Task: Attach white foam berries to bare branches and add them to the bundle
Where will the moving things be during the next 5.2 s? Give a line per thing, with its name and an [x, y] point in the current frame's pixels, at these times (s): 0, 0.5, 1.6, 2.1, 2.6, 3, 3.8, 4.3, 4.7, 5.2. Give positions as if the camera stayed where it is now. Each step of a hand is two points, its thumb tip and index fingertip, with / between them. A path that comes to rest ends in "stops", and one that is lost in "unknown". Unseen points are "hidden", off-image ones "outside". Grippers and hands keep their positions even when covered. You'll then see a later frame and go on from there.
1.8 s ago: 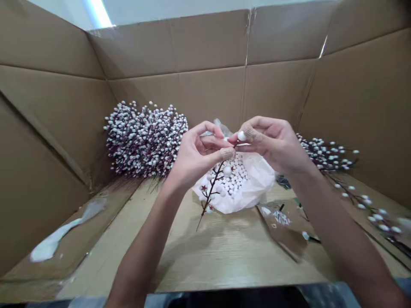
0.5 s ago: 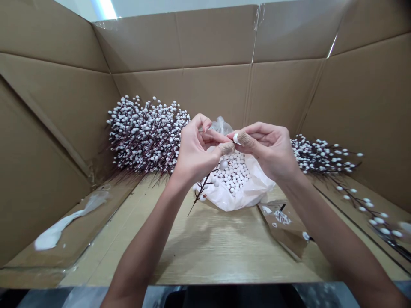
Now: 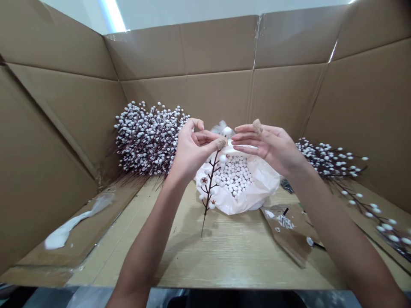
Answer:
brown branch with white berries: [211, 178] [185, 163] [164, 112] [137, 118] [136, 129] hidden hidden hidden hidden hidden
brown branch with white berries and bare tips: hidden hidden hidden hidden hidden hidden hidden hidden [291, 145] [304, 104]
white foam berry: [227, 132] [173, 112] [162, 88] hidden hidden hidden hidden hidden hidden hidden
left hand: [227, 143]/[204, 130] [178, 122]/[151, 120] [16, 131]/[12, 131] outside outside outside [19, 117]/[18, 118] [125, 102]/[113, 103] [147, 106]/[131, 101] [163, 110]/[152, 104]
right hand: [253, 126]/[238, 132] [195, 222]/[197, 220] [158, 128]/[161, 128] [126, 123]/[129, 126] [127, 129]/[130, 132] [129, 131]/[130, 135] [242, 121]/[243, 124] [291, 157]/[297, 159] [294, 151]/[297, 149] [323, 93]/[329, 89]

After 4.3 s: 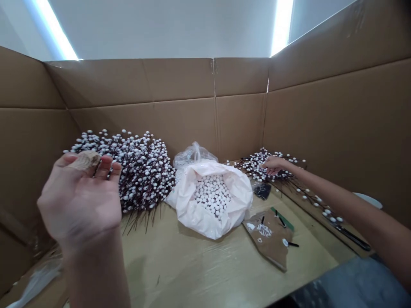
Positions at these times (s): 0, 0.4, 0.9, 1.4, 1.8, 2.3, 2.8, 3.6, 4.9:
brown branch with white berries and bare tips: hidden [257, 159] [259, 128] [239, 145] [228, 154] [224, 177] [213, 198] [211, 197] [211, 195]
left hand: [93, 160]/[77, 164] [120, 157]/[100, 156] [138, 157]/[125, 155] [225, 195]/[223, 172] [230, 199]/[234, 194] [229, 222]/[229, 223] [225, 241]/[223, 240] stops
right hand: [260, 169]/[265, 170] [260, 164]/[263, 162] [270, 120]/[273, 118] [247, 111]/[250, 108] [232, 119]/[234, 116] [226, 141]/[223, 138] [255, 163]/[254, 164] [263, 177]/[264, 179] [264, 178]/[263, 182]

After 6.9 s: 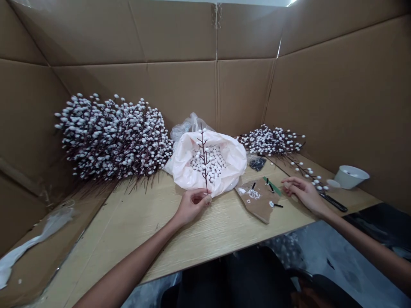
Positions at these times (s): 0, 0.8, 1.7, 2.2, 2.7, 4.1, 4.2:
small black glue applicator stick: [277, 205] [278, 203] [274, 184] [264, 183] [265, 183] [245, 189] [245, 189]
right hand: [284, 184]/[282, 183] [280, 203]/[280, 206] [279, 187]/[277, 184] [270, 188]/[267, 183] [270, 188]/[268, 183] [252, 187]/[247, 192] [252, 187]/[248, 192]

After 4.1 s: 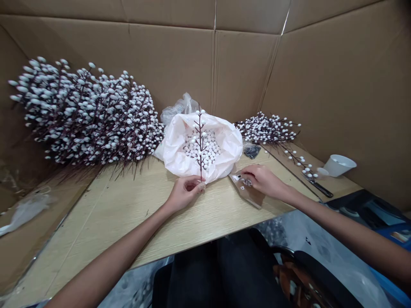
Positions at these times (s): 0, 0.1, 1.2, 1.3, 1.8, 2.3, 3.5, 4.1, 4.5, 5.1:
small black glue applicator stick: [239, 176] [238, 176] [211, 135] [207, 139] [202, 156] [202, 156] [215, 136] [215, 136] [215, 136] [211, 99]
right hand: [246, 175]/[240, 179] [245, 174]/[241, 180] [216, 134]/[214, 127] [212, 142]/[210, 138] [209, 158]/[204, 157] [209, 158]/[204, 158] [218, 141]/[217, 137] [219, 140]/[218, 136] [219, 140]/[217, 137] [219, 105]/[215, 101]

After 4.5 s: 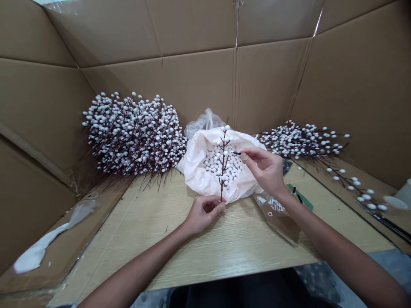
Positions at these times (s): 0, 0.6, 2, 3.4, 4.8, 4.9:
small black glue applicator stick: [237, 153] [231, 118] [226, 122] [235, 108] [264, 97] [276, 120]
right hand: [242, 157]/[240, 154] [241, 125]/[237, 120] [234, 126]/[231, 123] [242, 111]/[240, 110] [274, 104]/[270, 94] [287, 126]/[281, 118]

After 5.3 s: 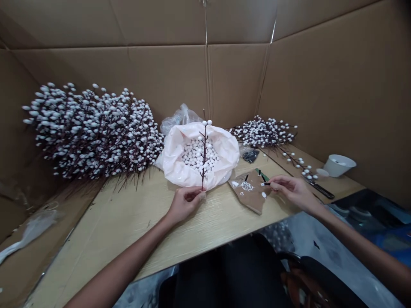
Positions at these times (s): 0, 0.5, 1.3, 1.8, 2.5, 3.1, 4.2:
brown branch with white berries and bare tips: [204, 151] [203, 151] [201, 152] [192, 151] [190, 150] [179, 132] [174, 55]
small black glue applicator stick: [267, 183] [269, 193] [270, 199] [270, 199] [270, 199] [270, 199] hidden
left hand: [206, 195]/[206, 189] [206, 195]/[206, 189] [209, 197]/[209, 193] [205, 196]/[206, 189] [193, 180]/[194, 173] [189, 154]/[186, 149] [188, 116]/[186, 110]
right hand: [270, 184]/[267, 184] [274, 194]/[270, 194] [229, 191]/[225, 193] [205, 184]/[201, 178] [195, 185]/[194, 187] [200, 170]/[199, 172] [205, 173]/[204, 172]

